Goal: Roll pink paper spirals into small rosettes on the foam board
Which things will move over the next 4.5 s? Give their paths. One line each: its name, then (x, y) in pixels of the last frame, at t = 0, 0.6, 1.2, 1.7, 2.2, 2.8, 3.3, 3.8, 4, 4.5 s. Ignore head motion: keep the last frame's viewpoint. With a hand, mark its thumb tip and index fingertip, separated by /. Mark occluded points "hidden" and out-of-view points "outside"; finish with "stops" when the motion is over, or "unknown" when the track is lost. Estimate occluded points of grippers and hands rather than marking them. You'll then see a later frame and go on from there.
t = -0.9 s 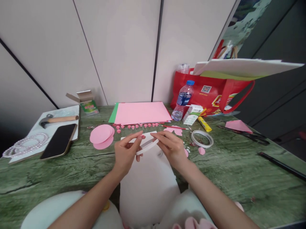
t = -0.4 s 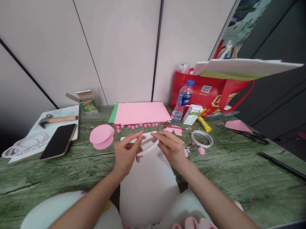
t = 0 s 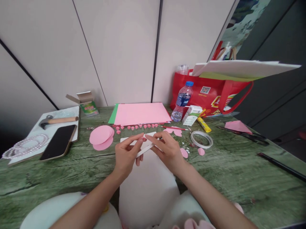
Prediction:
thin white tape roll: (145, 148) (141, 147) (143, 157) (144, 153) (144, 154) (144, 154) (145, 152) (140, 150) stops
small pink paper rosette: (144, 139) (129, 131) (139, 138) (140, 137) (140, 137) (143, 139) (139, 137) (135, 136) stops
left hand: (143, 139)/(144, 135) (129, 132)/(127, 127) (139, 138)/(138, 134) (141, 140)/(141, 135) (141, 140)/(141, 134) (143, 140)/(144, 136) (141, 138)/(140, 134) (137, 136)/(136, 134) stops
right hand: (152, 144)/(146, 137) (149, 147)/(151, 147) (140, 156)/(141, 156) (142, 151)/(149, 141) (141, 154)/(147, 147) (143, 148)/(145, 147) (154, 138)/(149, 137) (169, 148)/(161, 146) (170, 146)/(165, 147) (173, 147)/(167, 149)

